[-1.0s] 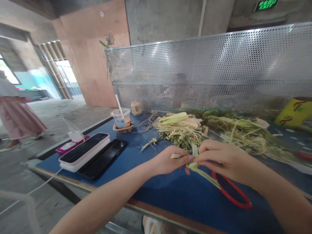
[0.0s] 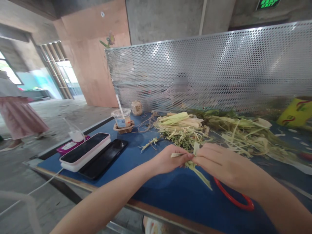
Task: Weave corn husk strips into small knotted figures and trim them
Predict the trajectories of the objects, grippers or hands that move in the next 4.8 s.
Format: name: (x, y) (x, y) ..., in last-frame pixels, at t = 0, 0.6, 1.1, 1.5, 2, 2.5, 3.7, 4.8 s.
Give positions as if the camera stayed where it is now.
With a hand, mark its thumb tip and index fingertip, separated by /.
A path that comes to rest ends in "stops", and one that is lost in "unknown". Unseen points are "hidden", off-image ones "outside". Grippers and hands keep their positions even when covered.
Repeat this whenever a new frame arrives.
knotted corn husk strip figure: (192, 160) (190, 159) (188, 154) (186, 152) (187, 151) (182, 143) (187, 144) (193, 146)
left hand: (194, 156)/(186, 167) (193, 154)/(182, 164) (190, 152)/(182, 163) (188, 151)/(179, 161) (188, 147)/(179, 159) (184, 136)/(179, 148) (191, 148)/(188, 143) (191, 153)/(194, 144)
right hand: (202, 164)/(196, 167) (196, 162)/(193, 164) (192, 158)/(190, 161) (193, 159)/(188, 159) (195, 157)/(187, 158) (181, 157)/(182, 163) (187, 160)/(193, 168) (188, 148)/(186, 142)

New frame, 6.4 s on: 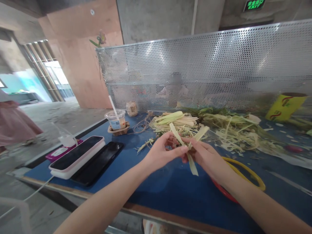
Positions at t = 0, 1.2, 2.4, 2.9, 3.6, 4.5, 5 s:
left hand: (187, 148)/(184, 138) (189, 153)/(191, 145) (183, 142)/(187, 142) (181, 140)/(184, 141) (184, 152)/(182, 145) (181, 142)/(181, 142) (187, 155)/(181, 149)
right hand: (189, 140)/(176, 140) (193, 139)/(184, 138) (182, 150)/(178, 154) (181, 151)/(177, 151) (185, 145)/(187, 148) (185, 143)/(188, 157) (186, 141)/(180, 150)

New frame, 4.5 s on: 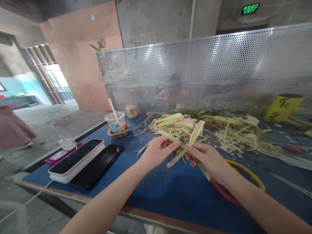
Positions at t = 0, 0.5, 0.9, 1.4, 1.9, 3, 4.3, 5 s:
knotted corn husk strip figure: (185, 148) (185, 151) (184, 150) (177, 148) (181, 152) (181, 150) (186, 148) (188, 147)
left hand: (180, 144)/(180, 145) (186, 158)/(180, 151) (190, 155)/(190, 154) (184, 151)/(182, 150) (183, 145)/(184, 158) (186, 152)/(184, 156) (188, 158)/(185, 139) (191, 156)/(191, 146)
right hand: (184, 145)/(187, 160) (185, 143)/(179, 152) (186, 146)/(177, 141) (185, 151)/(186, 156) (189, 149)/(184, 144) (192, 157)/(193, 167) (184, 148)/(185, 149) (188, 143)/(182, 139)

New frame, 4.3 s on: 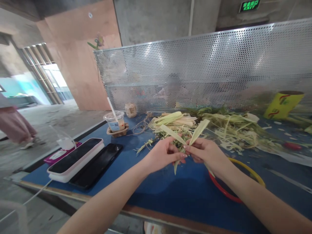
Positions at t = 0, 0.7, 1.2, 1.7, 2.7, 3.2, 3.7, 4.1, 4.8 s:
knotted corn husk strip figure: (186, 146) (187, 145) (185, 149) (181, 150) (175, 145) (180, 145) stops
left hand: (187, 156)/(184, 138) (190, 154)/(191, 145) (190, 152)/(189, 155) (187, 154)/(187, 153) (178, 141)/(183, 142) (180, 142)/(186, 145) (178, 139)/(184, 139) (182, 144)/(183, 140) (182, 148)/(181, 139)
right hand: (183, 146)/(184, 148) (187, 141)/(181, 137) (186, 141)/(179, 141) (185, 147)/(180, 142) (191, 155)/(175, 153) (186, 157)/(181, 159) (187, 150)/(182, 154) (186, 149)/(180, 150) (184, 146)/(182, 145)

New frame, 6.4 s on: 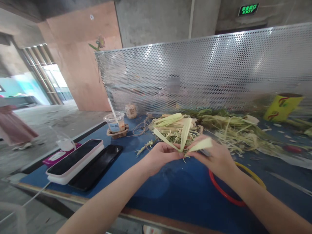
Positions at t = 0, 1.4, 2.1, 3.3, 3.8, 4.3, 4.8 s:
knotted corn husk strip figure: (183, 151) (185, 147) (178, 143) (180, 141) (186, 148) (187, 154) (190, 156)
left hand: (188, 156)/(190, 152) (187, 150)/(187, 147) (184, 145)/(187, 146) (177, 144)/(181, 141) (185, 153)/(190, 151) (187, 159)/(192, 159) (188, 160)/(196, 162)
right hand: (190, 153)/(190, 153) (192, 147)/(186, 147) (190, 151)/(177, 137) (194, 145)/(186, 134) (188, 145)/(184, 140) (186, 152)/(183, 147) (188, 145)/(188, 144)

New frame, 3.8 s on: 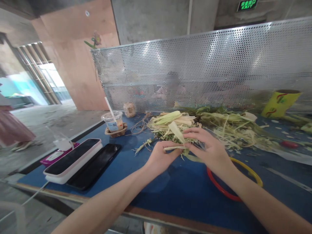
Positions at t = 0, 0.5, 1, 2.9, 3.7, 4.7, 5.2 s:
knotted corn husk strip figure: (184, 146) (184, 152) (188, 154) (181, 148) (180, 147) (182, 148) (182, 144)
left hand: (183, 150)/(188, 149) (184, 156)/(189, 156) (186, 157)/(193, 159) (184, 147)/(185, 152) (182, 146)/(184, 150) (188, 155)/(188, 151) (185, 153)/(184, 148)
right hand: (186, 143)/(182, 138) (183, 149)/(181, 145) (186, 143)/(185, 142) (189, 149)/(184, 150) (188, 149)/(184, 152) (190, 150)/(186, 154) (189, 150)/(186, 153)

